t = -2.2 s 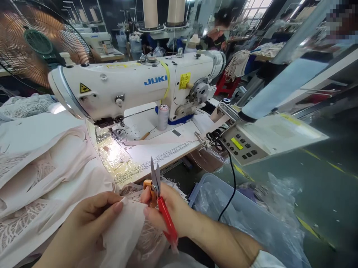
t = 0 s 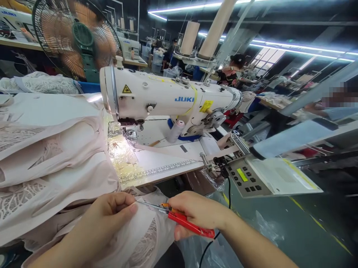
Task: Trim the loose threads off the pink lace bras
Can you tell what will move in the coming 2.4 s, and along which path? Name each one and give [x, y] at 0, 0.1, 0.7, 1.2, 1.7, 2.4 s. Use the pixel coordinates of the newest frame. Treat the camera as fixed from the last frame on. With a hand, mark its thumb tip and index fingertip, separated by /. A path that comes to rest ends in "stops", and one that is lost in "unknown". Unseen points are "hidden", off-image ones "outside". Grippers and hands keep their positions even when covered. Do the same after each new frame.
red and orange scissors: [171, 212] [170, 213] [169, 213] [172, 201] [158, 212] [163, 219]
pink lace bra: [143, 237] [143, 238] [142, 239] [146, 239] [139, 255] [140, 253]
left hand: [142, 203]/[136, 215] [143, 205]/[136, 216] [142, 208]/[134, 218] [138, 209]/[136, 215] stops
right hand: [174, 234]/[183, 219] [175, 239]/[183, 218] [168, 235]/[182, 218] [157, 218]/[166, 209] [144, 241]/[165, 216] [160, 250]/[174, 223]

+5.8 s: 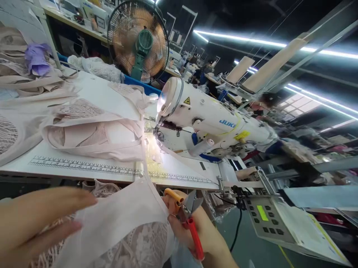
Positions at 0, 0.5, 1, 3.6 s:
red and orange scissors: [186, 216] [182, 196] [161, 202] [58, 209]
pink lace bra: [131, 234] [138, 219] [126, 236] hidden
pink lace bra: [89, 134] [89, 134] [89, 134] outside
left hand: [88, 201]/[98, 191] [143, 177]/[151, 181] [122, 215]/[120, 234] [125, 232]/[124, 233]
right hand: [172, 219]/[173, 216] [184, 220]/[173, 204] [164, 231]/[172, 203] [15, 262]/[44, 230]

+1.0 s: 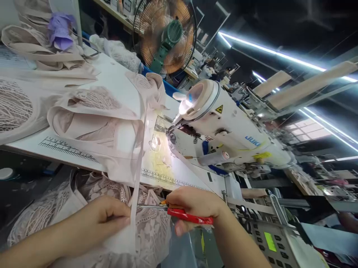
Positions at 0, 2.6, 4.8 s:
red and orange scissors: [169, 209] [71, 210] [100, 86]
pink lace bra: [95, 127] [3, 220] hidden
pink lace bra: [147, 89] [147, 89] [153, 104]
left hand: [129, 217]/[125, 237] [133, 238]/[129, 237] unknown
right hand: [172, 244]/[181, 212] outside/[53, 234] [104, 94]/[107, 92]

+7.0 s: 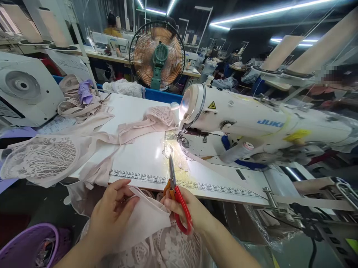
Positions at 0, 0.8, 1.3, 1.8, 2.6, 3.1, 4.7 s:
red and orange scissors: [175, 191] [161, 193] [157, 192] [180, 201] [194, 204] [180, 186] [180, 173]
pink lace bra: [151, 231] [163, 235] [166, 238] [158, 226] [168, 228] [168, 223] [153, 201]
left hand: [133, 196]/[126, 183] [142, 204]/[143, 189] [145, 202]/[137, 187] [142, 186]/[135, 177] unknown
right hand: [163, 202]/[168, 203] [165, 218]/[164, 205] [163, 213]/[167, 200] [166, 230]/[170, 201] [175, 205]/[183, 200] [166, 188]/[174, 184] [171, 185]/[182, 184]

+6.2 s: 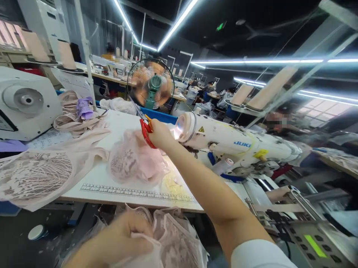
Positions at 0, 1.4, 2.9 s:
red and orange scissors: [144, 124] [238, 226] [261, 249]
pink lace bra: [159, 246] [227, 254] [226, 253]
pink lace bra: [137, 158] [173, 158] [173, 158]
left hand: [157, 250]/[152, 256] [227, 225]/[215, 225] [219, 218]/[214, 222]
right hand: [144, 130]/[151, 127] [236, 241]/[233, 237] [247, 251]/[247, 249]

